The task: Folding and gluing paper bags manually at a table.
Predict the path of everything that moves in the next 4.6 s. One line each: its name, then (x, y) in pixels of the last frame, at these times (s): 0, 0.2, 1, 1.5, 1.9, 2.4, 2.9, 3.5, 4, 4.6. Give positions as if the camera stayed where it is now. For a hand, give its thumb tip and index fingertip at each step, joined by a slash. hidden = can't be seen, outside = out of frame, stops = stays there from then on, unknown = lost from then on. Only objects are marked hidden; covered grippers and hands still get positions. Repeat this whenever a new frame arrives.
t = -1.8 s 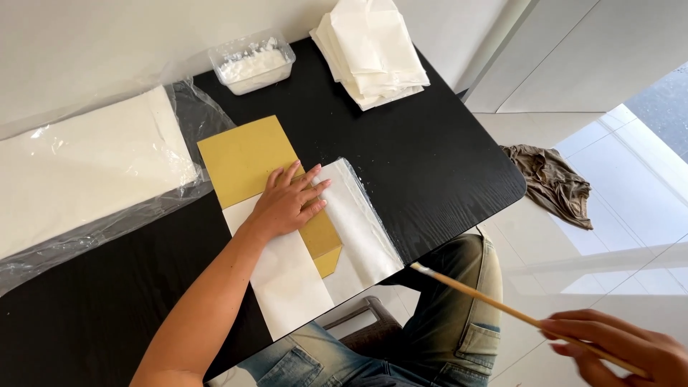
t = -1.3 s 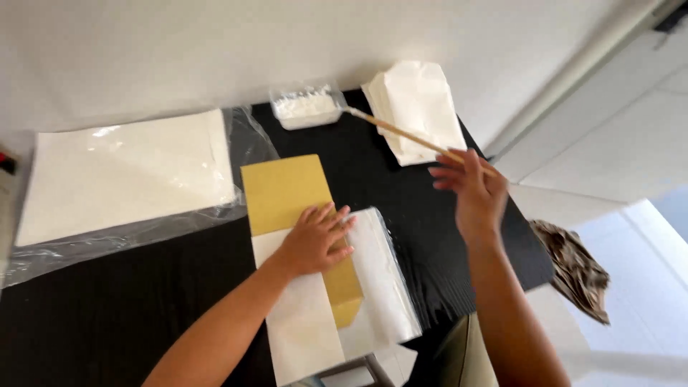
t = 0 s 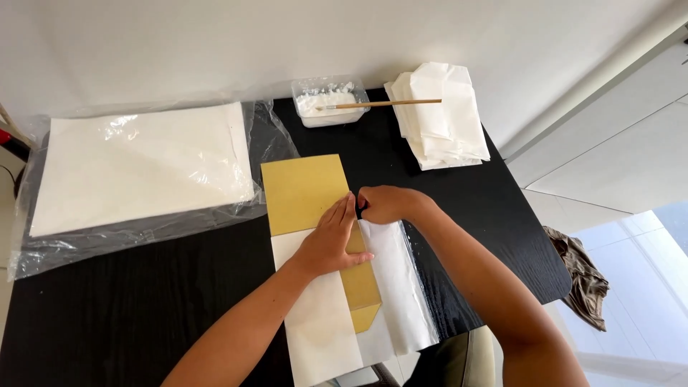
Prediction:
left hand: (371, 257)/(356, 200) (371, 257)/(357, 202) (369, 254)/(355, 202) (369, 252)/(355, 201) (371, 251)/(354, 199) (356, 233)/(354, 192) (355, 228)/(355, 194) (360, 232)/(350, 192) (359, 227)/(347, 188) (301, 303)/(291, 259)
right hand: (366, 215)/(364, 207) (356, 216)/(366, 213) (368, 225)/(373, 218) (372, 226)/(376, 222) (362, 199)/(373, 216) (391, 160)/(379, 209) (387, 249)/(396, 216) (382, 252)/(404, 218) (429, 211)/(399, 237) (461, 268)/(409, 257)

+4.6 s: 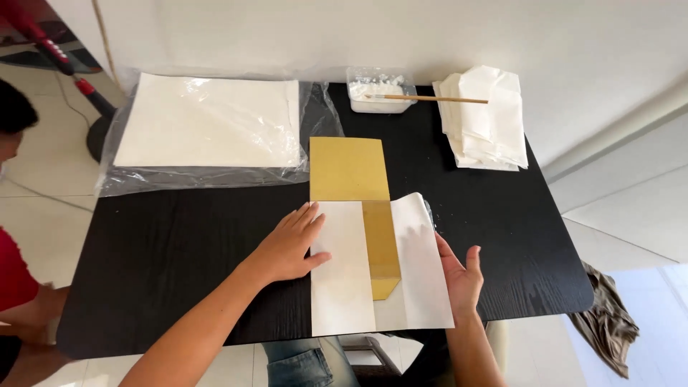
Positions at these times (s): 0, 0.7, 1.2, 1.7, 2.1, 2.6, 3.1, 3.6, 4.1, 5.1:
white paper sheet folded into a bag: (373, 263) (364, 268) (356, 266) (358, 268) (358, 270) (362, 269) (365, 279) (362, 283) (361, 283) (362, 274)
yellow cardboard template: (348, 173) (349, 175) (348, 174) (351, 176) (352, 177) (356, 180) (357, 196) (354, 204) (352, 199) (353, 191)
left hand: (328, 255)/(324, 218) (334, 273)/(322, 218) (340, 277)/(323, 215) (338, 278)/(323, 216) (370, 245)/(368, 213) (363, 231)/(360, 204) (337, 316)/(324, 280) (349, 357)/(338, 298) (358, 350)/(336, 292) (325, 318)/(339, 282)
right hand: (480, 251)/(431, 236) (461, 242)/(404, 224) (426, 237)/(375, 234) (397, 308)/(361, 310) (375, 299)/(377, 270) (376, 294)/(381, 261) (379, 351)/(384, 309) (373, 362)/(375, 327) (400, 346)/(402, 301) (404, 324)/(382, 288)

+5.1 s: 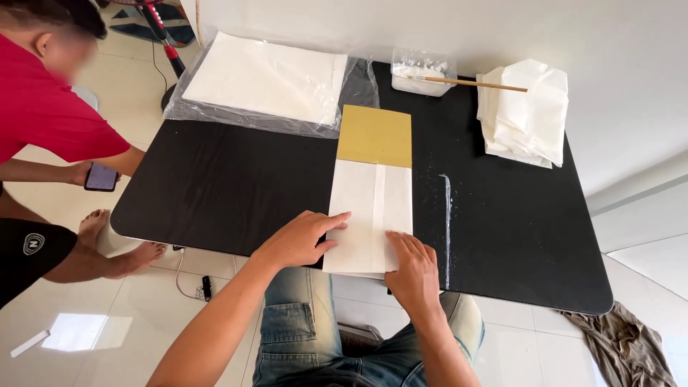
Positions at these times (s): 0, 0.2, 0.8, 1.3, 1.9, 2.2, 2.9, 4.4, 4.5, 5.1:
white paper sheet folded into a bag: (370, 216) (370, 215) (369, 216) (367, 213) (369, 205) (371, 205) (367, 199) (368, 197) (367, 199) (369, 194)
yellow cardboard template: (375, 140) (375, 138) (371, 141) (368, 140) (371, 133) (373, 132) (372, 125) (371, 124) (370, 126) (373, 119)
left hand: (330, 243)/(348, 216) (333, 243)/(348, 214) (348, 240)/(355, 215) (354, 220)/(353, 199) (366, 205)/(361, 187) (362, 204)/(363, 192) (360, 195)/(354, 179) (356, 203)/(372, 191) (356, 204)/(372, 190) (356, 218)/(368, 195)
right hand: (400, 271)/(387, 235) (397, 268)/(387, 236) (393, 237)/(391, 219) (385, 225)/(389, 213) (380, 203)/(388, 190) (382, 196)/(384, 188) (387, 211)/(390, 200) (378, 214)/(386, 191) (377, 215)/(385, 191) (377, 221)/(379, 198)

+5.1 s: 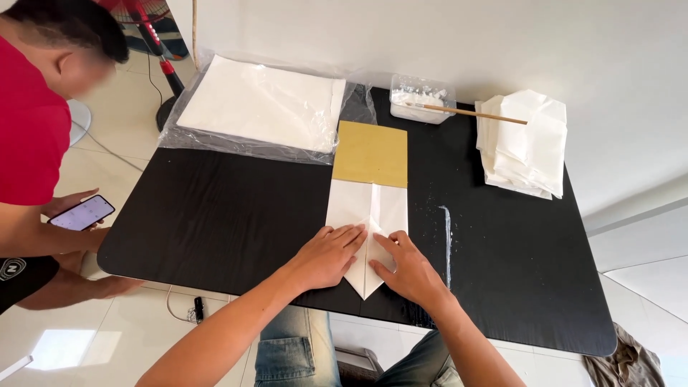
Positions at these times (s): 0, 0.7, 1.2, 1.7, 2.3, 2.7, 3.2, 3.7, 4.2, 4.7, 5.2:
white paper sheet folded into a bag: (367, 234) (367, 240) (366, 239) (367, 241) (368, 238) (372, 233) (374, 224) (377, 220) stops
yellow cardboard template: (371, 158) (369, 164) (368, 160) (373, 166) (376, 166) (381, 163) (380, 152) (381, 147) stops
left hand: (353, 259)/(366, 234) (360, 287)/(362, 238) (363, 298)/(361, 236) (363, 308)/(360, 238) (363, 310)/(363, 229) (371, 294)/(365, 222) (374, 276)/(362, 209) (364, 227)/(358, 212) (362, 219)/(360, 216) (361, 219)/(364, 218) (362, 225)/(364, 226)
right hand: (375, 265)/(377, 239) (360, 286)/(373, 230) (359, 295)/(376, 234) (360, 307)/(381, 240) (360, 304)/(384, 229) (372, 292)/(385, 227) (381, 265)/(390, 213) (394, 228)/(398, 222) (393, 221)/(395, 218) (397, 228)/(394, 223) (396, 231)/(394, 227)

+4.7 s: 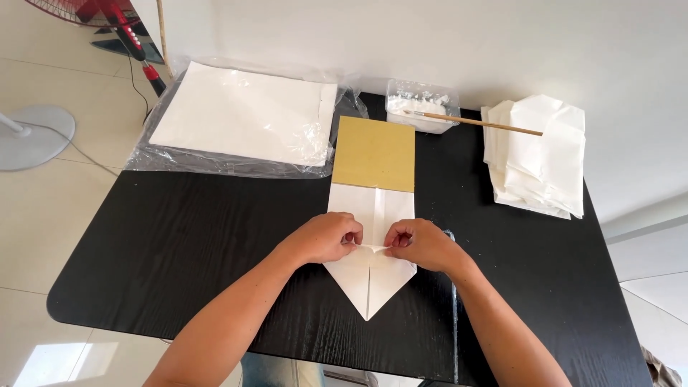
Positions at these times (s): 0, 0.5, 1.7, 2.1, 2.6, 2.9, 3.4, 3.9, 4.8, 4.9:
white paper sheet folded into a bag: (371, 245) (373, 245) (372, 250) (365, 286) (354, 317) (353, 328) (351, 330) (355, 327) (367, 303) (367, 301)
yellow cardboard template: (374, 158) (377, 158) (378, 162) (384, 196) (366, 227) (366, 231) (361, 239) (364, 239) (363, 214) (364, 212)
left hand: (350, 248)/(353, 246) (350, 254)/(353, 254) (365, 264)/(364, 258) (344, 383)/(357, 307) outside/(342, 369) outside outside/(330, 385) (345, 373)/(343, 358) (367, 324)/(366, 315) (368, 324)/(369, 316)
right hand: (392, 256)/(388, 250) (391, 262)/(388, 256) (374, 273)/(381, 253) outside/(367, 313) outside/(361, 373) outside outside (358, 381)/(367, 368) outside/(343, 360) outside/(341, 361)

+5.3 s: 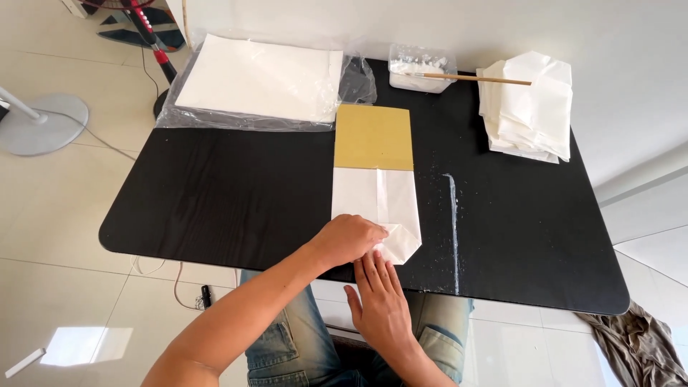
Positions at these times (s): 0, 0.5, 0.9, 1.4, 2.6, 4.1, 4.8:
wooden glue brush: (469, 77) (469, 77) (469, 77) (469, 77) (459, 78) (487, 135) (461, 147)
white paper sheet folded into a bag: (376, 215) (376, 214) (374, 219) (372, 210) (379, 198) stops
yellow cardboard template: (373, 141) (375, 141) (373, 147) (374, 139) (382, 123) stops
left hand: (377, 240)/(377, 239) (368, 239)/(379, 235) (362, 248)/(375, 247) (358, 235)/(376, 225) (377, 200)/(378, 193) (371, 197)/(369, 184) (375, 207)/(368, 189)
right hand: (348, 288)/(359, 256) (338, 298)/(360, 257) (338, 300)/(358, 263) (370, 264)/(383, 236) (488, 76)/(481, 89) (528, 113)/(518, 123) (489, 134)/(486, 140)

